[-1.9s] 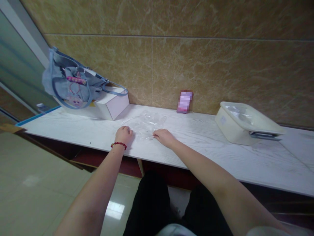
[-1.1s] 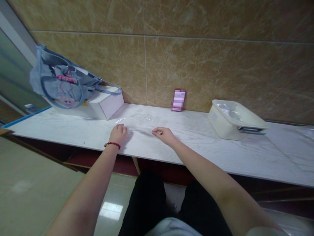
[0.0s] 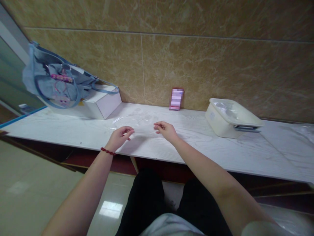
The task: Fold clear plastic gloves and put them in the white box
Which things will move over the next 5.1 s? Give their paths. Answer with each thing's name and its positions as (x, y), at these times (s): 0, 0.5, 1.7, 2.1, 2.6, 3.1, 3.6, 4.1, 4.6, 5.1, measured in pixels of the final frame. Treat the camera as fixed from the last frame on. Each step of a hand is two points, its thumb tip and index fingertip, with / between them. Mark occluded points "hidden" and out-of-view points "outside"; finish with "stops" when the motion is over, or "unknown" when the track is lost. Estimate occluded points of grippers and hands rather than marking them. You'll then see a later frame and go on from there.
clear plastic glove: (143, 126) (150, 126) (174, 110) (178, 103) (180, 100) (180, 96) (182, 94) (179, 113) (179, 121) (179, 125)
left hand: (134, 131)/(134, 131) (138, 119)/(137, 120) (162, 98)/(162, 100) (168, 90)/(167, 91) (172, 84)/(172, 84) (171, 81)/(171, 82) (172, 82)/(172, 81) (171, 111)/(170, 110) (168, 128)/(167, 128) (168, 136)/(167, 136)
right hand: (155, 127)/(153, 126) (164, 117)/(165, 118) (192, 97)/(192, 99) (197, 89)/(196, 92) (199, 84)/(198, 87) (199, 83)/(197, 86) (201, 85)/(198, 86) (194, 109)/(191, 109) (191, 128)/(189, 128) (191, 136)/(189, 136)

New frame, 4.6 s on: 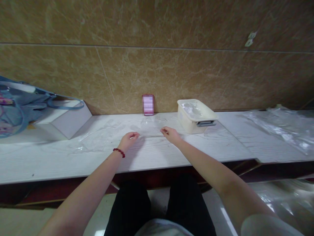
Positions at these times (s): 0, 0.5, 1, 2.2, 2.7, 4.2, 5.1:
clear plastic glove: (151, 127) (151, 131) (151, 134) (156, 133) (157, 133) (153, 134) (153, 134)
left hand: (139, 135)/(140, 136) (140, 144)/(141, 143) (138, 148)/(140, 146) (146, 141)/(148, 139) (157, 147)/(155, 138) stops
right hand: (161, 131)/(160, 132) (162, 139)/(161, 140) (163, 146)/(162, 146) (163, 148)/(164, 150) (165, 153)/(165, 153) (154, 131)/(154, 124) (157, 119)/(160, 115)

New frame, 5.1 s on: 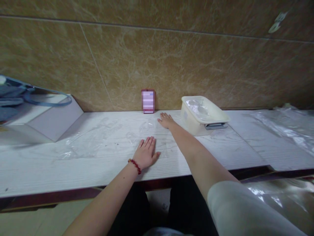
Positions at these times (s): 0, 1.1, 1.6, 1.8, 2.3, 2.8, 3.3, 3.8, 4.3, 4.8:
left hand: (159, 152)/(155, 140) (145, 126)/(144, 123) (146, 124)/(143, 123) (145, 124)/(142, 121) (143, 121)/(142, 118) (143, 118)/(143, 121) (141, 119)/(140, 120) (140, 120)/(139, 120) (141, 121)/(140, 120) (139, 123)/(139, 120)
right hand: (158, 118)/(161, 113) (147, 146)/(148, 135) (147, 146)/(148, 135) unknown

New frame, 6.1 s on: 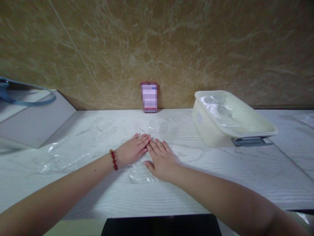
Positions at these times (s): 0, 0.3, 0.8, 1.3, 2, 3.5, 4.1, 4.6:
left hand: (147, 150)/(151, 139) (145, 151)/(149, 137) (140, 143)/(147, 132) (137, 131)/(142, 122) (141, 159)/(151, 143) (142, 148)/(151, 135) (144, 133)/(149, 123) (151, 146)/(160, 135)

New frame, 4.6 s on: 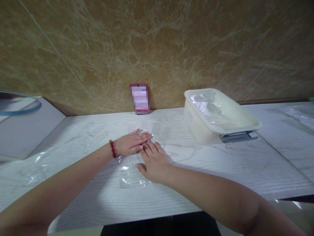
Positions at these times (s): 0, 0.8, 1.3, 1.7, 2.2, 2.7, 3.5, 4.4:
left hand: (143, 148)/(152, 137) (144, 132)/(149, 125) (145, 129)/(149, 122) (150, 128)/(154, 121) (133, 150)/(141, 137) (131, 165)/(136, 149) (127, 174)/(125, 150) unknown

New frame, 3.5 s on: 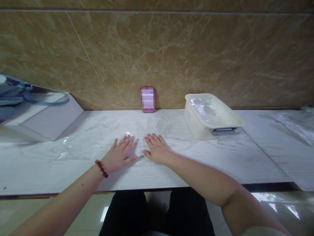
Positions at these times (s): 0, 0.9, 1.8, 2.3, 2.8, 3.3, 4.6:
right hand: (143, 151)/(145, 137) (156, 134)/(155, 127) (167, 129)/(168, 121) (160, 129)/(158, 122) (145, 133)/(141, 125) (136, 130)/(134, 124) unknown

